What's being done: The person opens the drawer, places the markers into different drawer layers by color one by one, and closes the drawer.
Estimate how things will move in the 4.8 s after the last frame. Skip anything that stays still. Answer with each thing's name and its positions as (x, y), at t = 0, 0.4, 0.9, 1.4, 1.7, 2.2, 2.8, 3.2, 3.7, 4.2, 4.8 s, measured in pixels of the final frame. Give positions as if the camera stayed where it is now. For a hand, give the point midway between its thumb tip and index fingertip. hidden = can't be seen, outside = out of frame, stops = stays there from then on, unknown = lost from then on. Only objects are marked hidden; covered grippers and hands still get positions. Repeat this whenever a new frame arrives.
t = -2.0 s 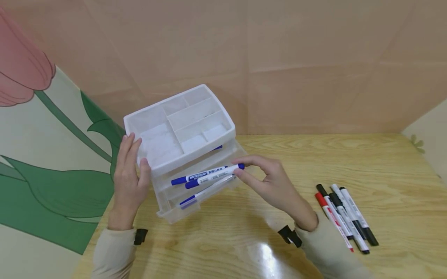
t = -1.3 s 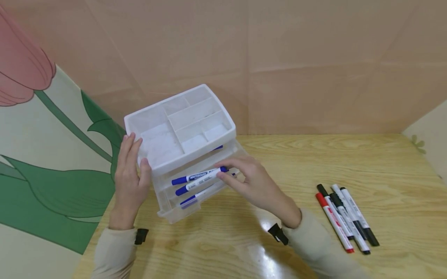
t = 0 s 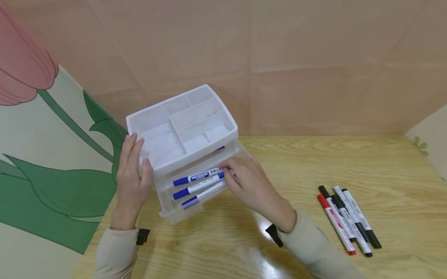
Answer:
blue-capped white marker: (201, 185) (202, 185) (202, 185) (202, 185) (202, 185) (202, 185) (202, 185) (202, 185) (198, 177) (195, 170) (193, 164)
clear plastic top drawer: (205, 184) (205, 184) (205, 184) (205, 184) (205, 184) (205, 184) (205, 184) (206, 185) (203, 179) (200, 173) (199, 169)
right hand: (229, 170) (234, 174) (242, 185) (237, 198) (234, 203) (230, 202) (225, 199) (225, 197) (220, 189) (216, 180) (214, 173)

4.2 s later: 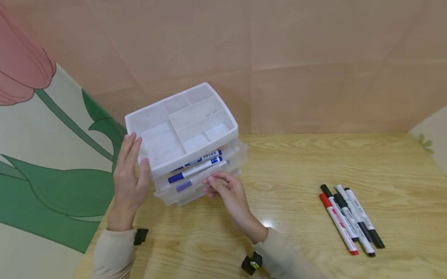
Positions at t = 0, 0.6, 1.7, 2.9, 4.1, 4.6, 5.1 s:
clear plastic top drawer: (200, 172) (199, 168) (198, 163) stops
clear plastic second drawer: hidden (201, 178) (201, 178) (201, 178) (201, 178) (204, 182) (206, 187)
right hand: (217, 179) (214, 172) (210, 166) (214, 180) (214, 180) (218, 187) (222, 195)

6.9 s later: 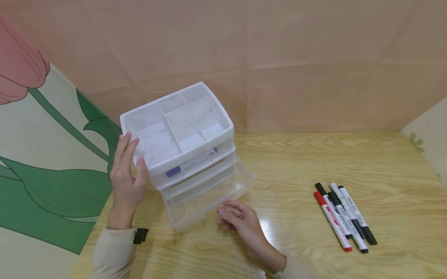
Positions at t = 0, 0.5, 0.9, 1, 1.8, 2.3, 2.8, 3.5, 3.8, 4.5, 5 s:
right hand: (229, 208) (241, 210) (253, 211) (255, 211) (281, 216) (291, 218) (306, 220) (320, 223) (328, 224) (344, 233) (349, 236)

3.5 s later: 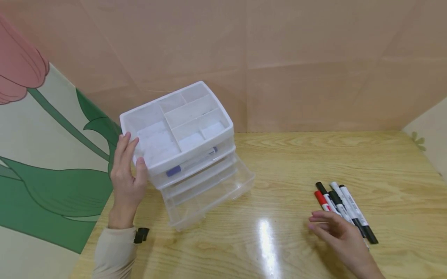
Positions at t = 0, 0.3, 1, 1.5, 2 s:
red-capped white marker: (326, 209) (326, 209) (326, 209) (326, 209) (332, 222)
right hand: (321, 222) (329, 223) (345, 232) (349, 235) (346, 239)

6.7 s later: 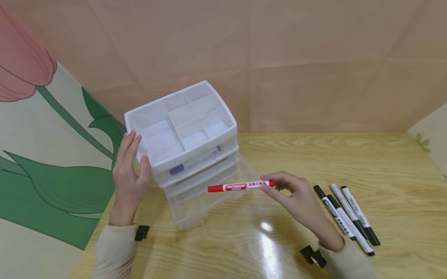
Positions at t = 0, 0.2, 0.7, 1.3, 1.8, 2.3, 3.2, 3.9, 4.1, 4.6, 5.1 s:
red-capped white marker: (242, 186) (235, 185) (222, 186) (210, 192) (208, 196) (209, 196) (211, 199) (209, 202) stops
right hand: (271, 185) (265, 183) (249, 183) (233, 186) (229, 187) (232, 183) (234, 183) (232, 184) (233, 187) (235, 197) (236, 205)

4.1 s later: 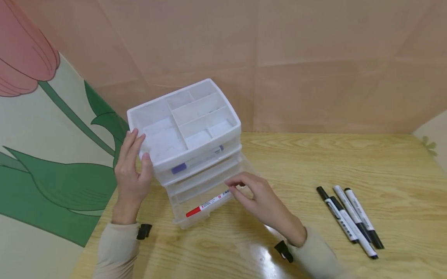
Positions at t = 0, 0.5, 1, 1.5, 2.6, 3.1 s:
right hand: (236, 188) (238, 197) (239, 205) (238, 210) (233, 209) (230, 205)

